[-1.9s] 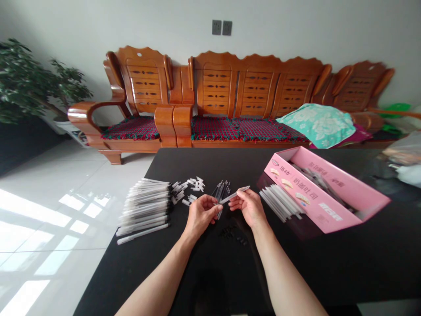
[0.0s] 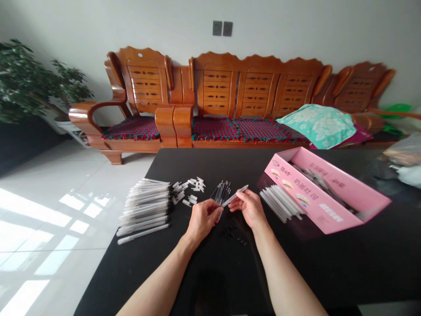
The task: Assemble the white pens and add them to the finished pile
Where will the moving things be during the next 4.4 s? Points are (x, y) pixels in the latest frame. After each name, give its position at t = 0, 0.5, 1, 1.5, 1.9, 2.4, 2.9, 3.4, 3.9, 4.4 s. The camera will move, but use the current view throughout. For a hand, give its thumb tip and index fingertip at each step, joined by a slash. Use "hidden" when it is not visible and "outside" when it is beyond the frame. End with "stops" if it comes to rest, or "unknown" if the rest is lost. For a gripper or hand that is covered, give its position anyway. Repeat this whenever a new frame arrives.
white pen: (235, 196) (238, 199) (241, 201) (242, 189) (239, 195) (236, 196) (236, 197) (226, 195) hidden hidden
left hand: (224, 208)/(222, 213) (195, 198)/(200, 196) (197, 196)/(199, 196) (213, 199)/(211, 198) (217, 201)/(214, 202) (223, 206)/(222, 209) (224, 207)/(227, 212) (210, 201)/(215, 201) (133, 208)/(136, 206) (154, 197)/(155, 192)
right hand: (237, 193)/(237, 195) (241, 194)/(239, 193) (241, 192)/(238, 185) (241, 191)/(237, 190) (234, 196)/(233, 195) (232, 197)/(231, 197) (232, 197)/(232, 198) (237, 192)/(232, 192) (242, 189)/(236, 188) (264, 195)/(264, 195)

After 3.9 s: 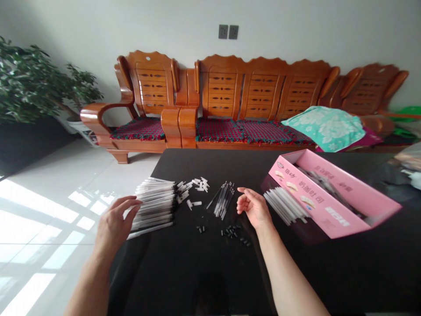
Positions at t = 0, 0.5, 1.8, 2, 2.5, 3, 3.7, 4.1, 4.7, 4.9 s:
white pen: hidden hidden (258, 189) (260, 190) (256, 190) (241, 197) (248, 193) (247, 193) (243, 193) (242, 194)
thin ink refill: hidden hidden (228, 195) (232, 200) (234, 201) hidden hidden hidden hidden hidden
left hand: (140, 205)/(143, 203) (160, 195)/(161, 190) (213, 203)/(213, 207) (216, 207)/(217, 210) (219, 209)/(218, 212) (230, 212)/(228, 206) (241, 229)/(242, 222) (238, 222)/(238, 224) (230, 206)/(227, 204) (230, 206)/(226, 205)
right hand: (246, 190)/(240, 189) (269, 197)/(268, 197) (261, 187)/(261, 187) (264, 187)/(265, 187) (258, 187)/(260, 188) (244, 192)/(245, 193) (251, 190)/(251, 191) (251, 191)/(250, 191) (246, 190)/(247, 192) (245, 191)/(246, 193)

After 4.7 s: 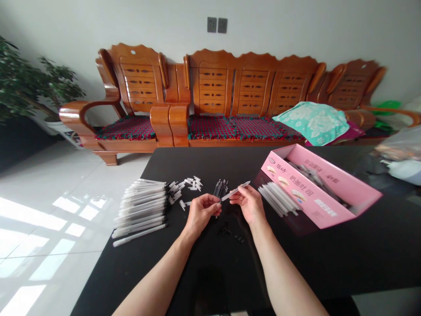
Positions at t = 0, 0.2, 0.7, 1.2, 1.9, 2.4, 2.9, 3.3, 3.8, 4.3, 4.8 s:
white pen cap: (189, 204) (189, 204) (189, 204) (189, 204) (189, 204) (189, 204) (189, 204) (189, 204) (189, 204) (189, 204) (200, 201)
left hand: (223, 204)/(219, 203) (222, 204)/(219, 203) (222, 203)/(219, 203) (220, 205)/(217, 201) (220, 202)/(217, 200) (219, 200)/(219, 205) (219, 199)/(219, 208) (215, 198)/(214, 197) (209, 204)/(212, 201) (188, 194)/(192, 192) (198, 198)/(199, 199)

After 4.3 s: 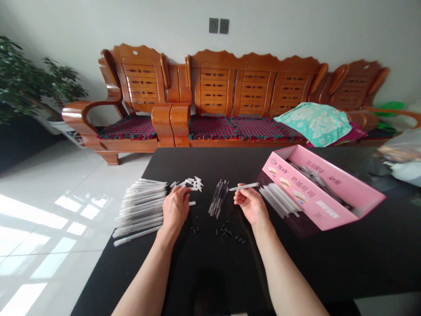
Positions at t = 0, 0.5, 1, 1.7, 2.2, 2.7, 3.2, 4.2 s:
white pen: (244, 187) (241, 188) (237, 193) (234, 196) (234, 196) (226, 193) hidden hidden
white pen cap: (192, 204) (202, 201) (211, 199) (219, 202) (221, 203) hidden hidden hidden
left hand: (188, 194)/(192, 192) (199, 199)/(200, 199) (210, 199)/(207, 197) (219, 202)/(219, 209) (222, 204)/(221, 211) (210, 199)/(214, 199) (132, 197)/(134, 196) (203, 199)/(207, 194)
right hand: (242, 190)/(240, 186) (241, 189)/(239, 189) (234, 194)/(234, 193) (230, 197)/(230, 197) (231, 195)/(232, 201) (234, 191)/(230, 193) (237, 189)/(231, 190) (263, 198)/(265, 199)

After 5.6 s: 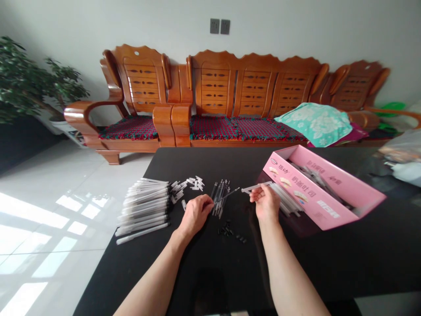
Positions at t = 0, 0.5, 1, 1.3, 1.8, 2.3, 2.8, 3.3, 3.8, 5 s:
white pen: (256, 187) (252, 187) (246, 191) (243, 192) (242, 192) (235, 193) stops
left hand: (212, 205)/(214, 207) (214, 206)/(216, 208) (222, 204)/(222, 204) (229, 218)/(237, 219) (229, 218)/(234, 222) (220, 201)/(217, 200) (220, 201)/(217, 201) (220, 200)/(217, 201) (219, 197)/(217, 206) (221, 201)/(217, 204)
right hand: (262, 184)/(260, 187) (257, 183)/(256, 187) (248, 189)/(246, 189) (248, 189)/(245, 188) (247, 188)/(244, 188) (242, 190)/(240, 189) (239, 191)/(239, 190) stops

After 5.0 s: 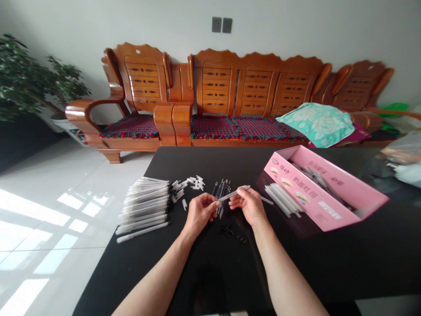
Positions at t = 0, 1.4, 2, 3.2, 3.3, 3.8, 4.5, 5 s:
white pen: (234, 193) (236, 194) (242, 195) (234, 196) (234, 196) (235, 195) (199, 178) hidden
white pen cap: (184, 204) hidden (198, 197) (219, 203) (219, 203) hidden hidden hidden
left hand: (221, 201)/(218, 203) (189, 202)/(187, 200) (201, 196)/(199, 193) (221, 204)/(219, 204) (222, 205)/(219, 207) (223, 205)/(222, 209) (183, 188)/(184, 186) (128, 204)/(130, 202)
right hand: (238, 190)/(238, 191) (240, 190)/(239, 192) (242, 190)/(238, 186) (231, 196)/(229, 196) (231, 197)/(229, 196) (233, 195)/(232, 198) (241, 187)/(235, 187) (239, 188)/(235, 187)

